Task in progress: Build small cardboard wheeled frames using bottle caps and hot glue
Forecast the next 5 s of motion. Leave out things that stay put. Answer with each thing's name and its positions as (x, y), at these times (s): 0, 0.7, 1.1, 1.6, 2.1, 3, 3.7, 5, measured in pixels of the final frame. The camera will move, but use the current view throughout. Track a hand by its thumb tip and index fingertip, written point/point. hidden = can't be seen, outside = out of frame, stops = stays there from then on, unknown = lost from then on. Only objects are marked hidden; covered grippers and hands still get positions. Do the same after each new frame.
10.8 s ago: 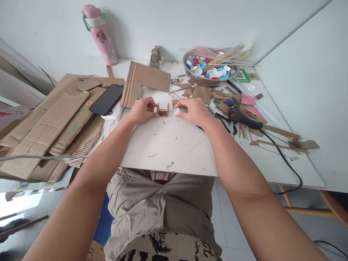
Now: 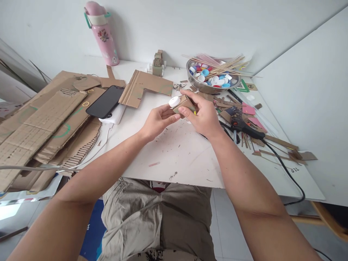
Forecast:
folded cardboard strip: (186, 105) (183, 106) (183, 105) (183, 105) (182, 108) (182, 106) (183, 109) (182, 117)
cardboard frame with white bottle-cap wheels: (177, 105) (176, 103) (175, 104) (175, 103) (175, 105) (172, 106) (170, 109) (165, 102)
left hand: (188, 117)/(182, 112) (181, 114)/(179, 102) (183, 113)/(177, 103) (180, 112)/(177, 105) (181, 109)/(182, 112) (179, 112)/(176, 102) (174, 105)/(172, 101) (156, 93)/(162, 89)
right hand: (174, 108)/(173, 91) (180, 103)/(175, 88) (177, 107)/(173, 92) (170, 116)/(172, 97) (168, 115)/(172, 101) (174, 112)/(169, 102) (171, 115)/(168, 98) unknown

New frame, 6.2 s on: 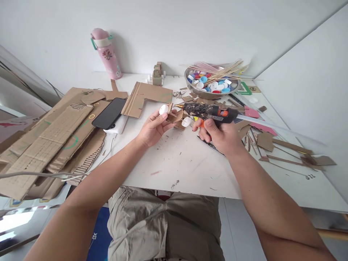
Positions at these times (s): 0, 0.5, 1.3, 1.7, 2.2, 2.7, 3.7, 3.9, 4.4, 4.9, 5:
cardboard frame with white bottle-cap wheels: (173, 116) (173, 117) (173, 116) (173, 116) (178, 122) (191, 151) (194, 149) (195, 151) (194, 143) stops
black hot glue gun with glue stick: (211, 113) (210, 116) (212, 117) (212, 117) (221, 107) (201, 124) (198, 124) (198, 125) (193, 121) (196, 122) (196, 122)
left hand: (170, 112)/(170, 106) (170, 113)/(168, 107) (169, 113)/(168, 104) (169, 113)/(167, 107) (175, 119)/(177, 116) (189, 154)/(190, 145) (194, 159)/(189, 147) (196, 162)/(192, 148) (196, 153)/(192, 141) stops
right hand: (204, 118)/(193, 131) (201, 121)/(201, 134) unknown

